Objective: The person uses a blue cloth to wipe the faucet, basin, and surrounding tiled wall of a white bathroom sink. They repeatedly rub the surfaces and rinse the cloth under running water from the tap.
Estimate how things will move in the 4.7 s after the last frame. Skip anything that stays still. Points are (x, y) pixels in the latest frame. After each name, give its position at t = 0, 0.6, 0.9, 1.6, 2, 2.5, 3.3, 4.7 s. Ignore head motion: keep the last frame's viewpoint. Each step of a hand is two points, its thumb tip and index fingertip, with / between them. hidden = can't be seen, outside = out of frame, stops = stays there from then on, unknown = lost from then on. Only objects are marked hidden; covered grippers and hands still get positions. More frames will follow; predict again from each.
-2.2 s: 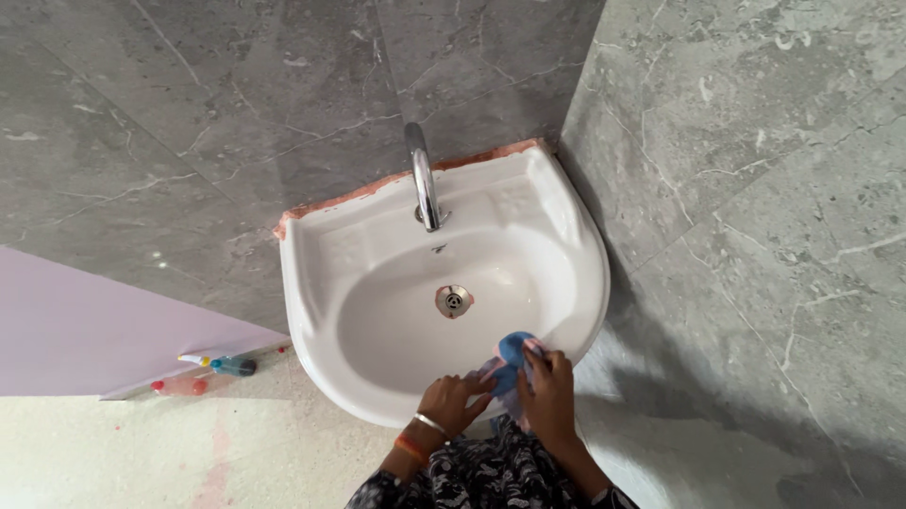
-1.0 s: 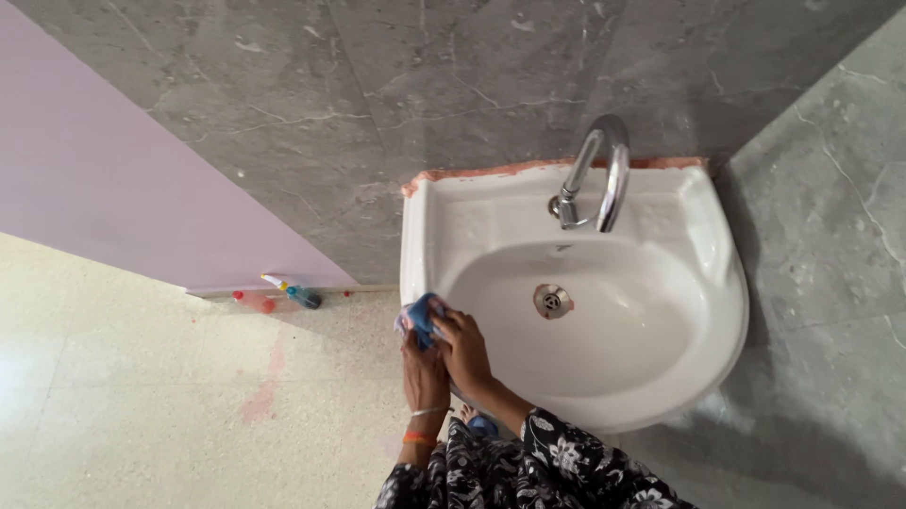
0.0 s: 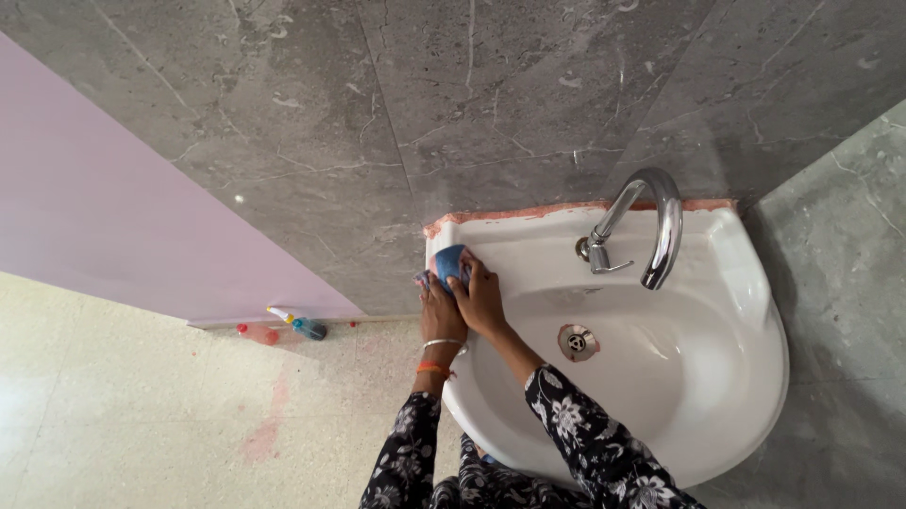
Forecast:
blue and pink cloth: (449, 264) (442, 228) (446, 227) (457, 284) (450, 357) (457, 341) (490, 253) (481, 232)
left hand: (460, 290)/(427, 272) (451, 251)/(428, 231) (456, 245)/(427, 225) (465, 303)/(435, 279) (462, 387)/(439, 352) (472, 381)/(450, 349) (494, 289)/(481, 259) (494, 272)/(476, 241)
right hand: (450, 279)/(466, 255) (450, 244)/(458, 231) (453, 242)/(461, 230) (467, 296)/(476, 279) (461, 382)/(464, 364) (466, 360)/(467, 332) (495, 278)/(500, 247) (496, 246)/(492, 223)

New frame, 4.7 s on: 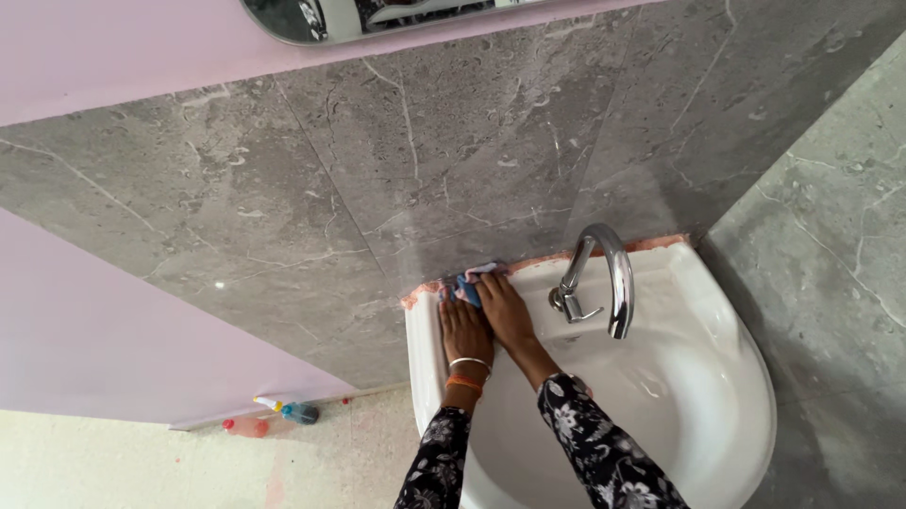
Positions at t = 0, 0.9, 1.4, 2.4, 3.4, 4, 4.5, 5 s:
blue and pink cloth: (467, 286) (517, 287) (584, 337) (576, 291) (618, 266) (644, 283) (672, 314) (696, 321)
left hand: (485, 322)/(463, 294) (532, 331)/(523, 294) (579, 371)/(569, 326) (607, 354)/(585, 315) (621, 324)/(601, 290) (655, 322)/(646, 292) (677, 362)/(675, 327) (725, 356)/(705, 326)
right hand: (484, 298)/(476, 276) (516, 297)/(528, 287) (606, 347)/(599, 326) (579, 284)/(568, 270) (615, 285)/(606, 267) (659, 296)/(658, 283) (689, 333)/(689, 317) (722, 346)/(739, 326)

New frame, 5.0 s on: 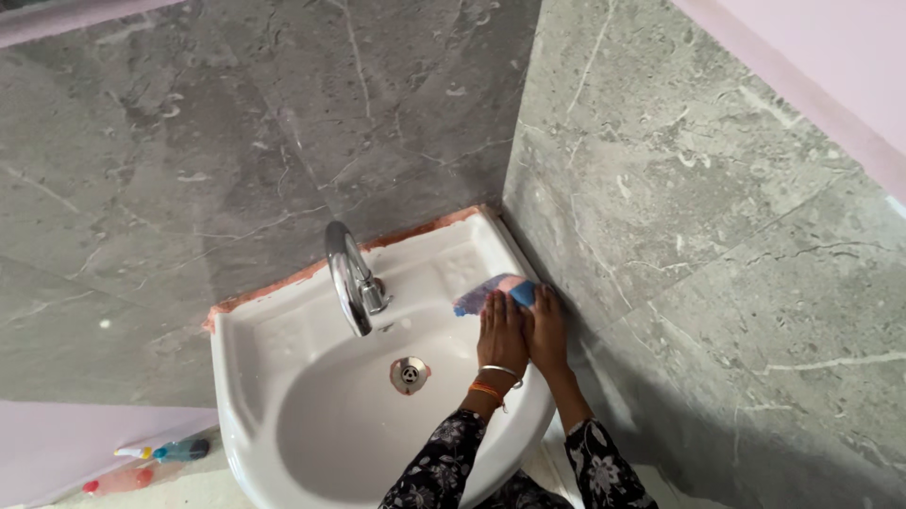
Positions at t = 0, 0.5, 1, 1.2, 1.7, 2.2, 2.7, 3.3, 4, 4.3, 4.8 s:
blue and pink cloth: (500, 291) (486, 258) (474, 244) (477, 246) (489, 270) (511, 303) (526, 347) (509, 407) (413, 481) (343, 478) (287, 447)
left hand: (523, 320)/(506, 294) (509, 288)/(494, 262) (497, 269)/(476, 248) (499, 273)/(480, 252) (521, 313)/(496, 276) (537, 366)/(516, 316) (541, 414)/(525, 363) (500, 465)/(492, 418) (404, 508)/(407, 498) outside/(342, 506) (305, 490)/(293, 475)
right hand: (525, 309)/(540, 286) (495, 260)/(512, 239) (476, 242)/(489, 215) (479, 248)/(494, 219) (494, 273)/(515, 247) (517, 313)/(536, 285) (525, 358)/(550, 327) (496, 422)/(528, 394) outside/(418, 474) outside/(349, 471) (287, 487)/(284, 441)

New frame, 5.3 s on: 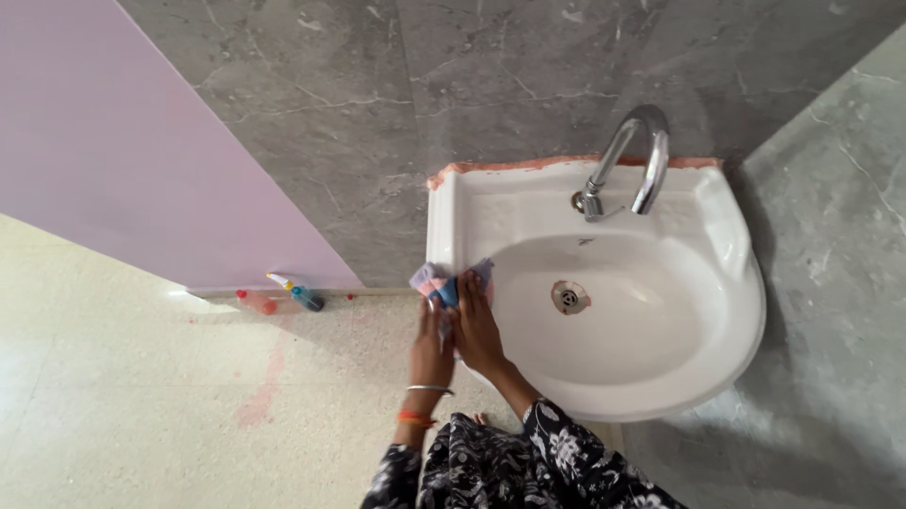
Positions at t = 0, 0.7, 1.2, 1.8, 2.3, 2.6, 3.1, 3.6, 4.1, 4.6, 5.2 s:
blue and pink cloth: (447, 287) (448, 234) (447, 209) (450, 217) (454, 262) (452, 275) (469, 216) (485, 214) (517, 212) (504, 216) (482, 199)
left hand: (449, 331)/(436, 303) (456, 258)/(427, 242) (455, 224)/(426, 211) (457, 238)/(429, 221) (457, 295)/(428, 272) (464, 310)/(439, 282) (474, 256)/(464, 223) (498, 249)/(482, 223) (523, 246)/(515, 224) (520, 254)/(512, 223) (494, 235)/(486, 202)
right hand: (448, 310)/(464, 277) (451, 250)/(466, 223) (454, 220)/(464, 201) (452, 232)/(467, 210) (453, 288)/(473, 254) (462, 303)/(470, 268) (477, 250)/(479, 223) (497, 234)/(496, 210) (532, 230)/(545, 204) (522, 228)/(521, 212) (495, 210)/(496, 196)

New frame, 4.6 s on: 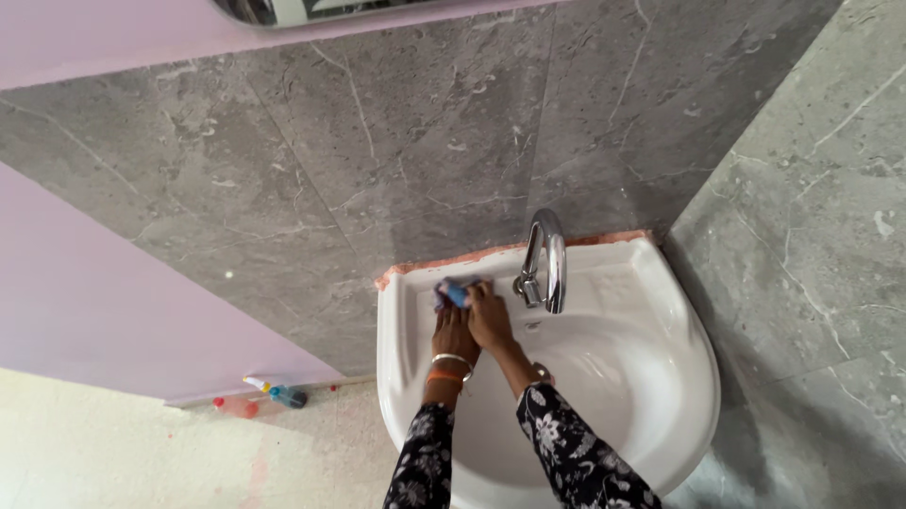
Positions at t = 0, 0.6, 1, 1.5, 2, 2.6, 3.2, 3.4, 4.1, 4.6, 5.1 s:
blue and pink cloth: (456, 293) (431, 282) (454, 283) (491, 310) (519, 314) (535, 289) (573, 277) (578, 281) (585, 274) (583, 271) (640, 319)
left hand: (478, 328)/(466, 297) (449, 313)/(436, 282) (465, 315)/(455, 287) (508, 349)/(501, 317) (558, 357)/(542, 324) (563, 334)/(550, 306) (580, 311)/(582, 282) (586, 314)/(595, 288) (591, 314)/(585, 285) (592, 309)/(590, 284) (630, 360)/(645, 329)
right hand: (474, 304)/(471, 288) (443, 292)/(441, 279) (470, 288)/(470, 280) (526, 339)/(516, 313) (566, 314)/(557, 285) (543, 284)/(531, 266) (613, 280)/(606, 257) (616, 293)/(609, 273) (601, 303)/(600, 279) (604, 292)/(609, 274) (668, 360)/(675, 335)

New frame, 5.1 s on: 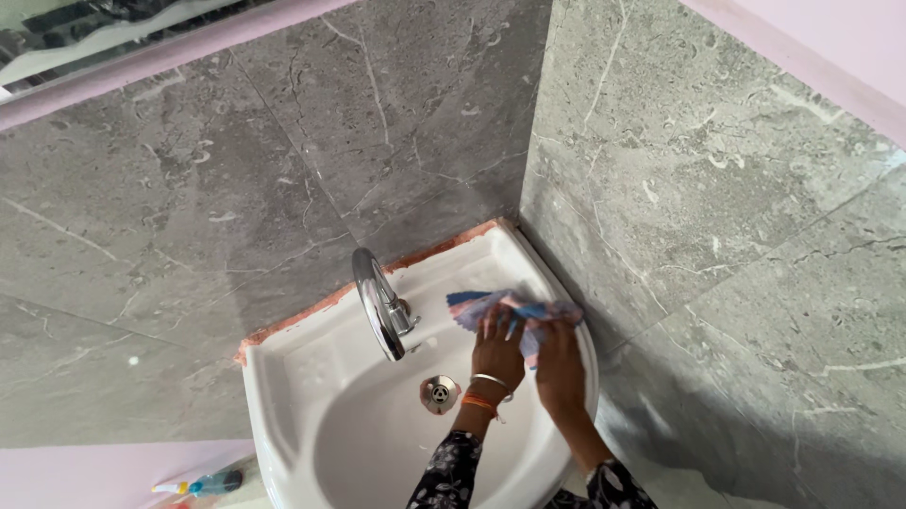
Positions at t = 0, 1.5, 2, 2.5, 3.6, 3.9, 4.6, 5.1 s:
blue and pink cloth: (511, 310) (481, 251) (502, 281) (501, 284) (428, 269) (460, 274) (524, 313) (510, 281)
left hand: (515, 350)/(520, 316) (507, 298)/(490, 261) (524, 333)/(514, 294) (532, 329)/(513, 286) (452, 329)/(426, 304) (464, 322)/(443, 290) (520, 350)/(511, 324) (524, 310)/(506, 289)
right hand: (541, 344)/(540, 319) (491, 257)/(505, 223) (517, 290)/(536, 259) (530, 283)/(528, 267) (428, 294)/(421, 285) (467, 277)/(467, 269) (542, 345)/(538, 328) (525, 298)/(536, 269)

